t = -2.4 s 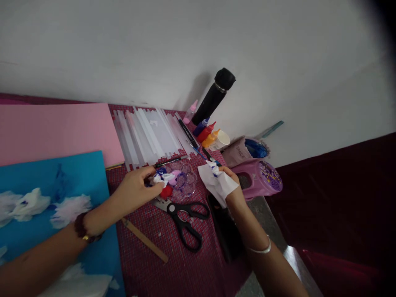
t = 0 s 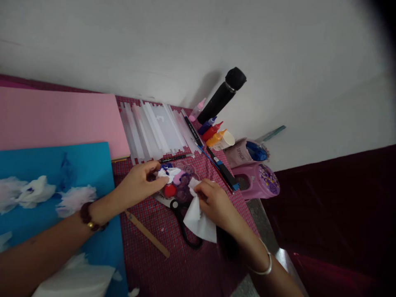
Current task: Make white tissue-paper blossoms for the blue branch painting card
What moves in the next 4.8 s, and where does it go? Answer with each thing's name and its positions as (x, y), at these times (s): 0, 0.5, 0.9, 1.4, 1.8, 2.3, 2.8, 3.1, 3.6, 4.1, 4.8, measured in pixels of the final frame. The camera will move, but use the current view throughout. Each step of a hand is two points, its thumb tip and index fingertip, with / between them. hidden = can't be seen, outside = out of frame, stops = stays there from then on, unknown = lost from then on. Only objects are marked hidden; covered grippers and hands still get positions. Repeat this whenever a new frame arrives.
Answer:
white wiping tissue: (198, 216) (189, 213) (184, 203) (191, 212) (218, 202) (194, 203) (202, 191) (200, 186) (200, 198) (195, 199) (193, 196)
right hand: (201, 195)/(195, 195) (186, 191)/(188, 190) (187, 186)/(186, 184) (193, 192)/(190, 193) (209, 192)/(212, 189) (196, 186)/(190, 183) (207, 177)/(200, 174) (201, 179)/(195, 183) (196, 176)/(194, 180) (188, 175)/(191, 173) (190, 173)/(191, 170)

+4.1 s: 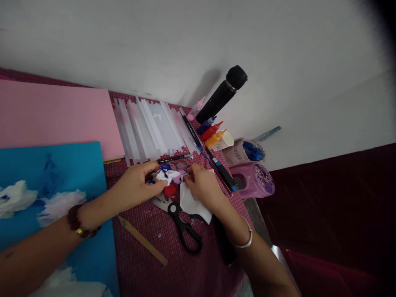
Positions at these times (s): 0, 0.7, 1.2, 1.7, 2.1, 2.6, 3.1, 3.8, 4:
white wiping tissue: (193, 201) (191, 199) (207, 191) (194, 200) (195, 200) (192, 207) (185, 213) (183, 209) (183, 209)
right hand: (186, 177)/(189, 175) (188, 175)/(189, 172) (194, 176)/(197, 175) (186, 190)/(180, 180) (191, 183)/(185, 184) (190, 192)/(184, 191) (184, 196)/(173, 194) (184, 192)/(173, 190) (183, 191)/(175, 190)

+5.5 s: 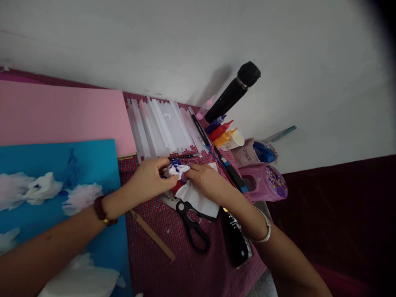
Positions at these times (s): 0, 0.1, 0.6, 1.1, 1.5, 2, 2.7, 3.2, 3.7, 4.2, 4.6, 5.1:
white wiping tissue: (198, 196) (198, 196) (213, 190) (198, 197) (199, 194) (199, 197) (195, 195) (197, 196) (225, 189) (226, 184) (210, 189) (199, 188)
right hand: (190, 178)/(185, 180) (191, 178)/(186, 181) (210, 180)/(213, 178) (207, 187)/(198, 184) (204, 182)/(201, 172) (202, 188)/(191, 182) (194, 182)/(186, 181) (198, 184)/(193, 183) (223, 180)/(225, 177) (225, 178)/(228, 175) (219, 185)/(208, 183) (203, 192)/(199, 171)

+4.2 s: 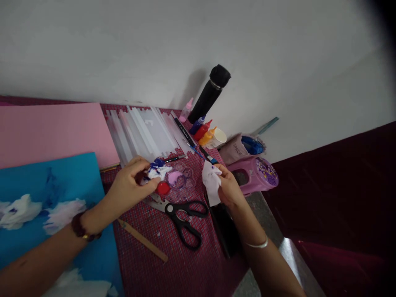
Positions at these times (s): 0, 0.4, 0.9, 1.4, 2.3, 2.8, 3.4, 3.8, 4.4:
white wiping tissue: (211, 181) (196, 189) (187, 189) (201, 182) (186, 182) (187, 181) (170, 204) (164, 200) (166, 205)
right hand: (209, 176)/(212, 172) (205, 183)/(194, 182) (191, 192)/(184, 173) (198, 183)/(200, 168) (185, 187)/(183, 178) (189, 189)/(182, 180) (180, 207)/(166, 205) (170, 208)/(161, 201) (169, 209)/(166, 211)

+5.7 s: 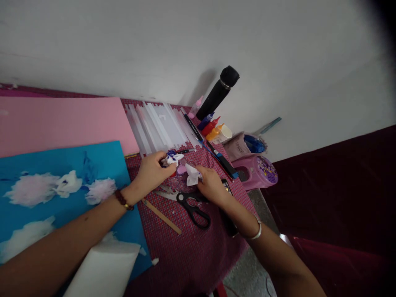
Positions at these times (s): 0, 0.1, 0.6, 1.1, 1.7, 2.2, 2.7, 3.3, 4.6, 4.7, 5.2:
crumpled blue-stained tissue wad: (174, 158) (173, 159) (174, 159) (169, 155) (189, 160) (166, 226) hidden hidden hidden hidden hidden
white wiping tissue: (192, 175) (191, 173) (205, 168) (210, 170) (199, 164) hidden hidden hidden hidden hidden hidden
flattened white tissue roll: (104, 269) (104, 269) (104, 269) (104, 269) (104, 269) (104, 269) (104, 269) (104, 269) (104, 269) (104, 269) outside
left hand: (174, 164)/(167, 167) (174, 163)/(167, 167) (174, 164)/(168, 166) (169, 159)/(163, 162) (185, 169)/(183, 169) (179, 228)/(172, 210) unknown
right hand: (196, 178)/(191, 175) (194, 177)/(190, 173) (199, 175)/(200, 167) (209, 178)/(207, 167) (200, 180)/(197, 164) (239, 238)/(189, 202) (193, 236)/(164, 245) unknown

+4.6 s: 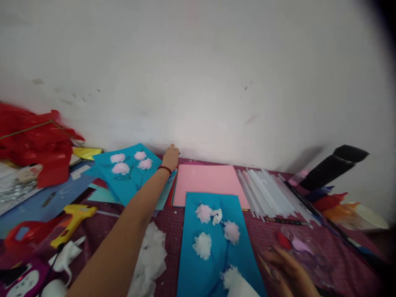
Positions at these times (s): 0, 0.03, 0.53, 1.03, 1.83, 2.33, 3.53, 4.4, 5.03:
crumpled blue-stained tissue wad: hidden hidden (180, 199) (165, 284) outside outside outside outside hidden
flattened white tissue roll: (243, 288) (243, 288) outside outside outside outside outside outside outside
left hand: (184, 155)/(182, 150) (185, 155)/(182, 150) (179, 199)/(181, 196) (162, 284)/(164, 280) outside outside outside outside unknown

